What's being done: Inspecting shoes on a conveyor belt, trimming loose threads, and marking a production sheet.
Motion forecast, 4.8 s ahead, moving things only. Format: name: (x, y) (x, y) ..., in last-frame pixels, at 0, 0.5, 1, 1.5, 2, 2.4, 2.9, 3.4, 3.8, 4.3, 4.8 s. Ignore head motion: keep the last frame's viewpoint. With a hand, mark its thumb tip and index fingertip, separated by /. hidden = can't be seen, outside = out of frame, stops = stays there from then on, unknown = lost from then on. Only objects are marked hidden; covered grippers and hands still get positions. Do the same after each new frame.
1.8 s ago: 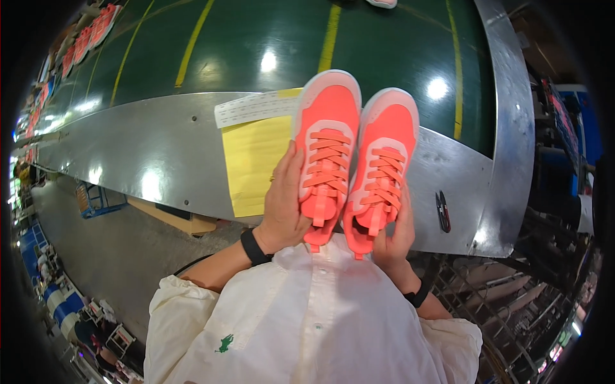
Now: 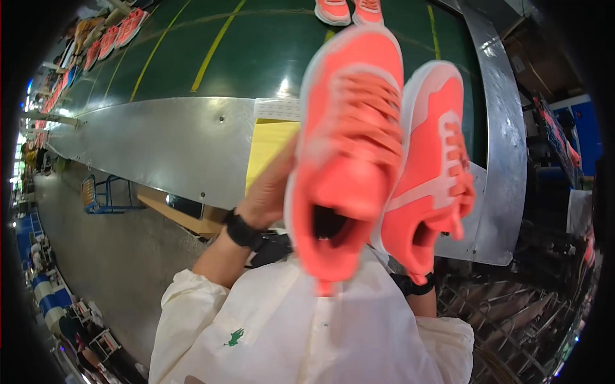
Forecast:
coral sneaker, left foot: (346, 154) (326, 154) (315, 156) (316, 137) (323, 126) (323, 135) (323, 139) (326, 136) (315, 133) (325, 141) (367, 158)
coral sneaker, right foot: (428, 168) (388, 174) (380, 171) stops
black thread snips: (441, 215) (441, 215) (441, 215) (441, 215) (449, 195) (386, 147) (371, 141) (375, 136) (374, 145) (448, 170) (431, 191)
left hand: (284, 151)/(318, 132) (304, 128)/(325, 129) (299, 131)/(329, 129) (290, 121)/(320, 115) (290, 117)/(324, 113) (283, 115)/(323, 111) (278, 117)/(324, 113) (280, 120)/(318, 116) (275, 118)/(313, 112) (295, 128)/(328, 129) (350, 157)/(348, 160)
right hand: (440, 206)/(426, 186) (419, 185)/(406, 171) (434, 181)/(437, 171) (444, 182)/(451, 174) (466, 169)/(462, 162) (374, 155)/(381, 127) (365, 155)/(382, 135) (366, 148)/(378, 135) (365, 149)/(378, 132) (438, 177)/(438, 164) (424, 201)/(434, 179)

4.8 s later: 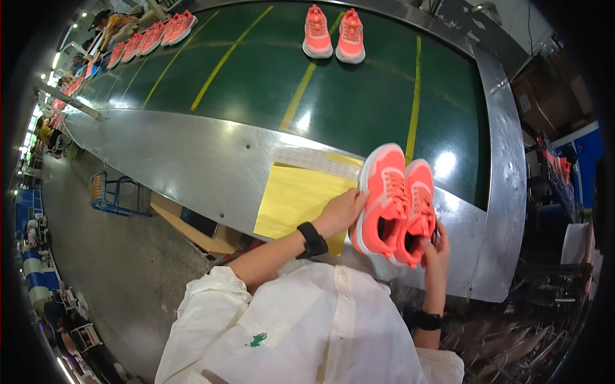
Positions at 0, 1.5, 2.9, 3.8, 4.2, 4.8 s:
coral sneaker, left foot: (381, 200) (381, 183) (381, 193) (378, 192) (379, 194) (375, 199)
black thread snips: (435, 233) (443, 245) stops
yellow sheet with white stickers: (303, 197) (298, 222) (306, 201) stops
left hand: (365, 198)/(362, 200) (311, 180)/(310, 177) (377, 214)/(380, 169) (366, 221)/(361, 181) (370, 219)/(359, 176) (327, 196)/(328, 167)
right hand: (429, 242)/(439, 222) (334, 181)/(329, 174) (377, 220)/(381, 223) (367, 223)/(377, 225) (382, 226)/(385, 222) (374, 266)/(387, 235)

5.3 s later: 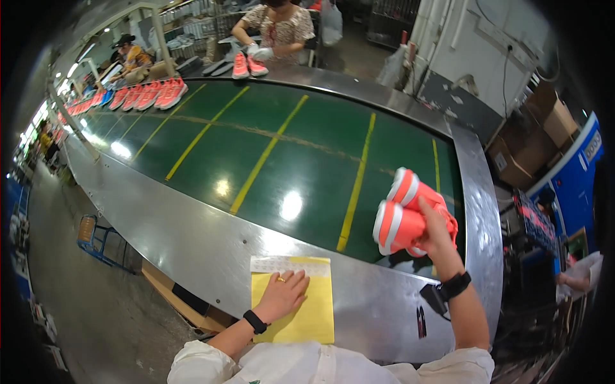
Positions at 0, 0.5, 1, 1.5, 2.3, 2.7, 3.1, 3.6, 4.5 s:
coral sneaker, left foot: (419, 195) (396, 157) stops
coral sneaker, right foot: (404, 228) (351, 147) stops
coral sneaker, left foot: (424, 232) (424, 232) (414, 221) (382, 261) (343, 286) (344, 284) (342, 284) (338, 284) (331, 282)
coral sneaker, right foot: (444, 232) (441, 227) (439, 222) (405, 272) (374, 297) (373, 297) stops
black thread snips: (421, 322) (421, 322) (421, 322) (421, 322) (421, 322) (421, 322) (423, 316) (414, 291) (367, 285)
left hand: (302, 295)/(304, 277) (309, 303)/(311, 283) (312, 295)/(315, 276) (315, 293)/(319, 276) (335, 306)/(327, 270) (327, 305)/(338, 275) (330, 305)/(346, 285) (331, 302)/(348, 288) (340, 303)/(352, 289)
right hand: (419, 199)/(412, 203) (409, 136)/(407, 133) (413, 251)/(425, 232) (378, 287)/(393, 277) (369, 323)/(390, 296) (370, 324)/(390, 297) (415, 317)/(424, 309) (413, 285)/(408, 281) (365, 288)/(372, 285)

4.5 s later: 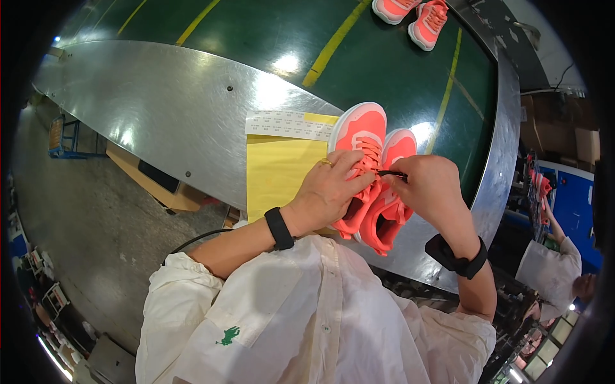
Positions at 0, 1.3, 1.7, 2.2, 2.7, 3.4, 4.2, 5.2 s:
black thread snips: (393, 175) (394, 168) (387, 169) (384, 169) (398, 171) (387, 167) (417, 235) (417, 235)
left hand: (352, 189)/(372, 175) (349, 190)/(374, 177) (348, 190)/(373, 177) (348, 191)/(373, 176) (346, 190)/(372, 175) (341, 189)/(370, 175) (367, 206)/(392, 179) (360, 199)/(381, 195)
right hand: (390, 178)/(399, 177) (394, 176)/(395, 169) (392, 174)/(399, 168) (393, 170)/(398, 162) (396, 175)/(403, 170) (391, 172)/(395, 164) (387, 213)/(404, 192) (397, 228)/(399, 217)

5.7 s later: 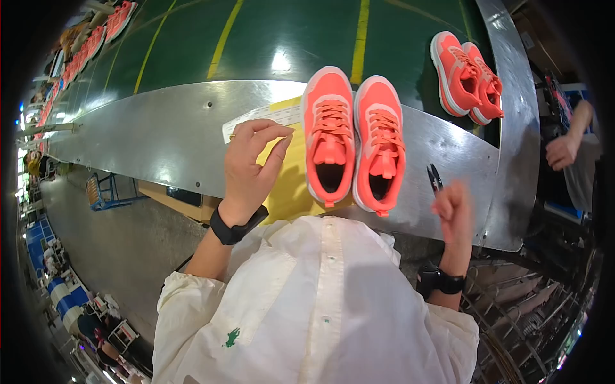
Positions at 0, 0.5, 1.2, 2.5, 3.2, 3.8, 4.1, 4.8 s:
coral sneaker, left foot: (329, 134) (325, 137) (348, 128) (379, 117) (379, 115) (384, 120) stops
coral sneaker, right foot: (379, 144) (372, 144) (403, 145) (431, 137) stops
yellow sheet with white stickers: (283, 163) (283, 163) (283, 163) (292, 169) (303, 158) stops
small white sticker: hidden hidden hidden (277, 112) (401, 160) hidden hidden hidden
left hand: (283, 145)/(286, 137) (328, 180)/(308, 137) (338, 187)/(323, 126) (269, 113)/(270, 113) (396, 143)/(410, 105) (392, 136)/(386, 87) (381, 146)/(368, 93) (374, 151)/(360, 100)
right hand: (452, 187)/(439, 196) (377, 185)/(395, 152) (401, 198)/(425, 164) (288, 114)/(284, 108) (407, 160)/(410, 160) (389, 145)/(393, 145) (388, 148)/(395, 150) (378, 152)/(388, 154)

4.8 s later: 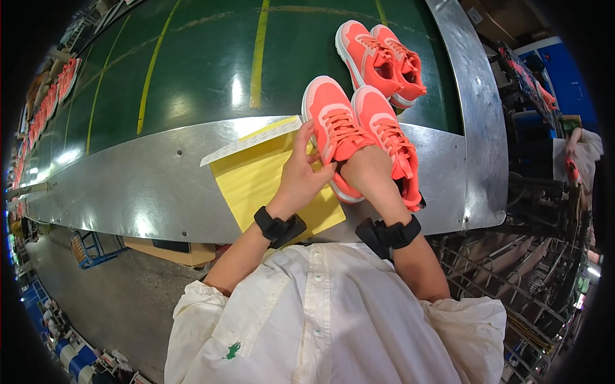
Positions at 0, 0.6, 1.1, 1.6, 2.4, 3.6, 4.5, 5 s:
coral sneaker, left foot: (334, 134) (336, 136) (336, 149) outside outside outside hidden hidden
coral sneaker, right foot: (388, 142) (388, 142) (385, 156) outside outside outside hidden hidden
coral sneaker, left foot: (366, 59) (366, 59) (366, 59) (366, 59) (333, 40) (303, 167) stops
coral sneaker, right foot: (400, 65) (400, 65) (400, 65) (400, 65) (372, 34) (364, 174) (359, 172) (354, 170)
left hand: (334, 165)/(312, 119) (332, 161)/(313, 117) (307, 180)/(299, 144) (283, 183)/(276, 159) (290, 187)/(283, 162) (305, 182)/(275, 150) (307, 228)/(276, 172) (305, 217)/(277, 163)
right hand: (339, 164)/(349, 164) (368, 175)/(369, 160) (370, 194)/(376, 163) outside (363, 104)/(368, 81) (374, 192)/(391, 152) (359, 213)/(384, 176) (356, 209)/(377, 169)

